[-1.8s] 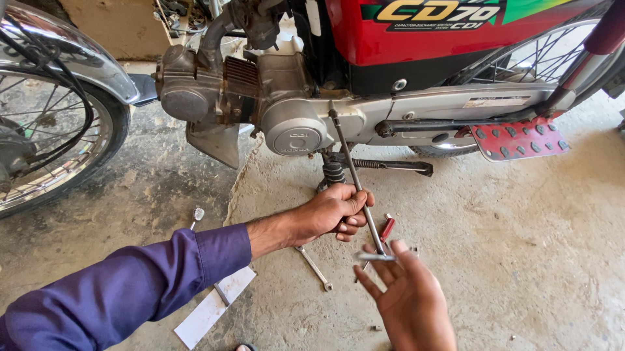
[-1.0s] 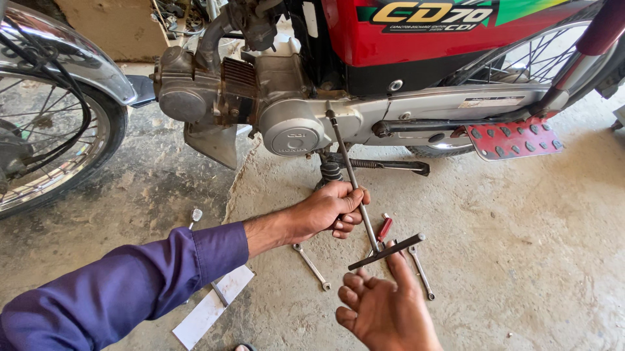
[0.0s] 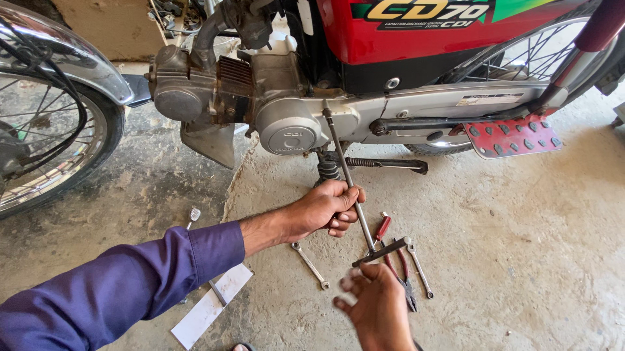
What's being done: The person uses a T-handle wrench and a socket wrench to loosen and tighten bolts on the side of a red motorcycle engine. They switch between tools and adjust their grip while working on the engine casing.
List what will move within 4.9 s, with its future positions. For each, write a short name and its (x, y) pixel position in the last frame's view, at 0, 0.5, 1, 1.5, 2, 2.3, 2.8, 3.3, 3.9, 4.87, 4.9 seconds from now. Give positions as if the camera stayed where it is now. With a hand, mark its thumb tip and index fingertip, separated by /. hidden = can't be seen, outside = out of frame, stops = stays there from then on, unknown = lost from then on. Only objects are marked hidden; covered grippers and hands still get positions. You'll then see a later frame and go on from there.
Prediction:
left hand: (358, 191)/(359, 205) (359, 188)/(361, 203) (358, 187)/(358, 202) (357, 184)/(357, 199) (359, 186)/(362, 201) (361, 188)/(361, 203) (360, 187)/(359, 202) (360, 185)/(360, 199) (357, 184)/(358, 199) (359, 179)/(361, 193) (359, 178)/(361, 193)
right hand: (370, 264)/(363, 264) (378, 251)/(392, 241) (383, 259)/(408, 238) (392, 245)/(379, 246) (357, 249)/(367, 232) (372, 257)/(357, 234) (385, 237)/(377, 235) (371, 234)/(383, 232) (371, 258)/(357, 257) (374, 248)/(389, 233) (375, 250)/(389, 233)

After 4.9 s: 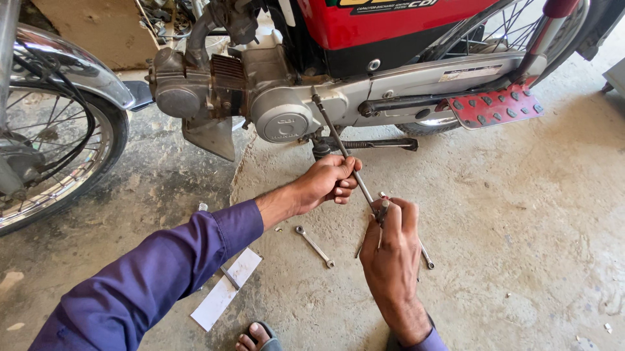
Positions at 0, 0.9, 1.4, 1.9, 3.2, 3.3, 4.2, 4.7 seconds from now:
right hand: (373, 222)/(385, 204) (372, 216)/(386, 203) (396, 222)/(378, 229) (375, 215)/(404, 194) (371, 223)/(399, 206) (368, 226)/(399, 205) (374, 226)/(382, 208) (383, 208)/(366, 215)

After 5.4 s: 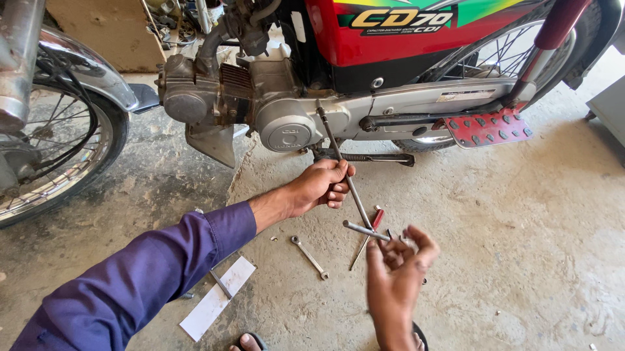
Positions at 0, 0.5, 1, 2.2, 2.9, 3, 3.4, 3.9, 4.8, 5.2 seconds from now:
steel T-handle socket wrench: (349, 178) (347, 179) (346, 179) (338, 198) (297, 212) (298, 212) (298, 211) (297, 209) (298, 204) (302, 207)
left hand: (347, 162)/(350, 178) (347, 165)/(350, 180) (348, 166)/(351, 182) (347, 192)/(342, 211) (287, 179)/(278, 154) (289, 178)/(282, 149) (289, 175)/(284, 147) (318, 189)/(296, 163) (332, 259)/(299, 261) (309, 212)/(304, 224)
right hand: (375, 241)/(402, 230) (364, 229)/(394, 220) (371, 256)/(366, 253) (381, 237)/(379, 244) (303, 242)/(292, 243) (300, 242)/(290, 242) (299, 237)/(290, 239) (297, 237)/(291, 240) (304, 254)/(310, 250) (311, 255)/(316, 226)

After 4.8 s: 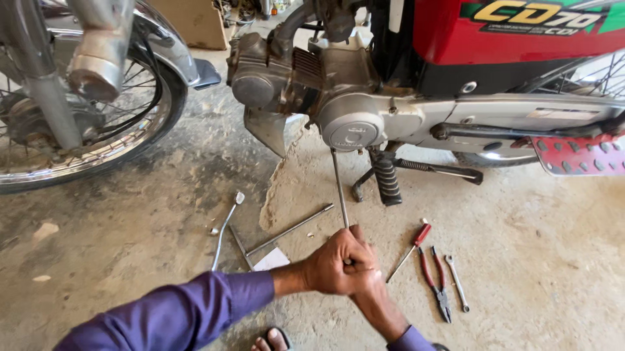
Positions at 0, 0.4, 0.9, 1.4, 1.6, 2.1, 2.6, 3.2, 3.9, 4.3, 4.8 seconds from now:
left hand: (376, 273)/(339, 267) (351, 214)/(342, 225) (345, 185)/(342, 204) (335, 187)/(336, 206) (338, 186)/(340, 204) (338, 176)/(335, 190) (336, 174)/(335, 180) (346, 204)/(343, 223) (351, 213)/(345, 226) stops
right hand: (338, 256)/(345, 253) (345, 259)/(355, 230) (342, 230)/(333, 236) (320, 238)/(336, 252) (326, 238)/(349, 251) (331, 228)/(322, 229) (339, 219)/(340, 237) (337, 253)/(337, 268) (355, 259)/(336, 256) (343, 264)/(358, 254) (343, 253)/(351, 245)

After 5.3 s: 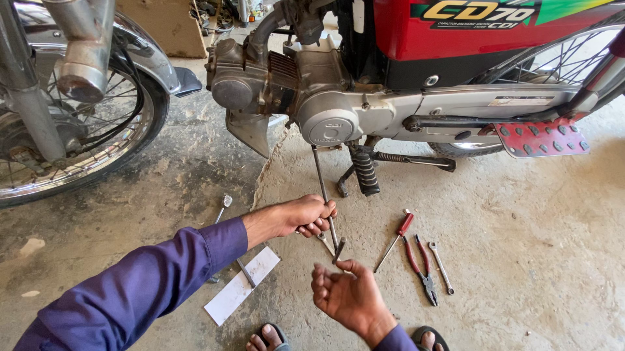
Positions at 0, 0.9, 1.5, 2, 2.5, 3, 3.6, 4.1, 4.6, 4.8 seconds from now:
right hand: (337, 263)/(319, 265) (336, 253)/(319, 254) (323, 272)/(315, 275) (324, 251)/(334, 245) (338, 248)/(292, 264) (312, 262)/(312, 241) (365, 254)/(359, 232) (314, 277)/(302, 264) (379, 253)/(369, 252) (345, 274)/(336, 269)

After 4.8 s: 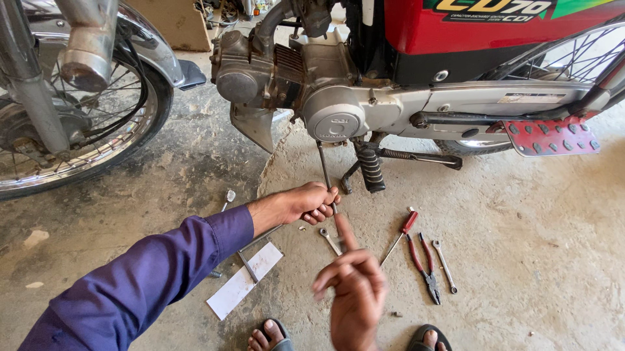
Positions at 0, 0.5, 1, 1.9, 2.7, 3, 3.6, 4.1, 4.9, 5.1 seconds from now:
steel T-handle socket wrench: (332, 198) (330, 198) (333, 199) (333, 199) (350, 207) (370, 212) (385, 219) (419, 205) stops
small engine cover bolt: hidden hidden hidden hidden (323, 152) (311, 148) (309, 146) (312, 146) (307, 158) (306, 164)
left hand: (338, 190)/(334, 204) (336, 191)/(333, 202) (339, 192)/(335, 201) (338, 181)/(334, 198) (311, 144)/(319, 144) (309, 145)/(316, 143) (307, 143)/(310, 143) (308, 144)/(311, 145) (304, 156)/(311, 157) (304, 162)/(310, 161)
right hand: (349, 271)/(339, 266) (362, 264)/(350, 261) (321, 285)/(313, 284) (313, 275)/(292, 272) (370, 242)/(361, 231) (387, 246)/(378, 237) (407, 249)/(398, 241) (442, 241)/(434, 234) (439, 240)/(429, 232) (438, 239)/(428, 231)

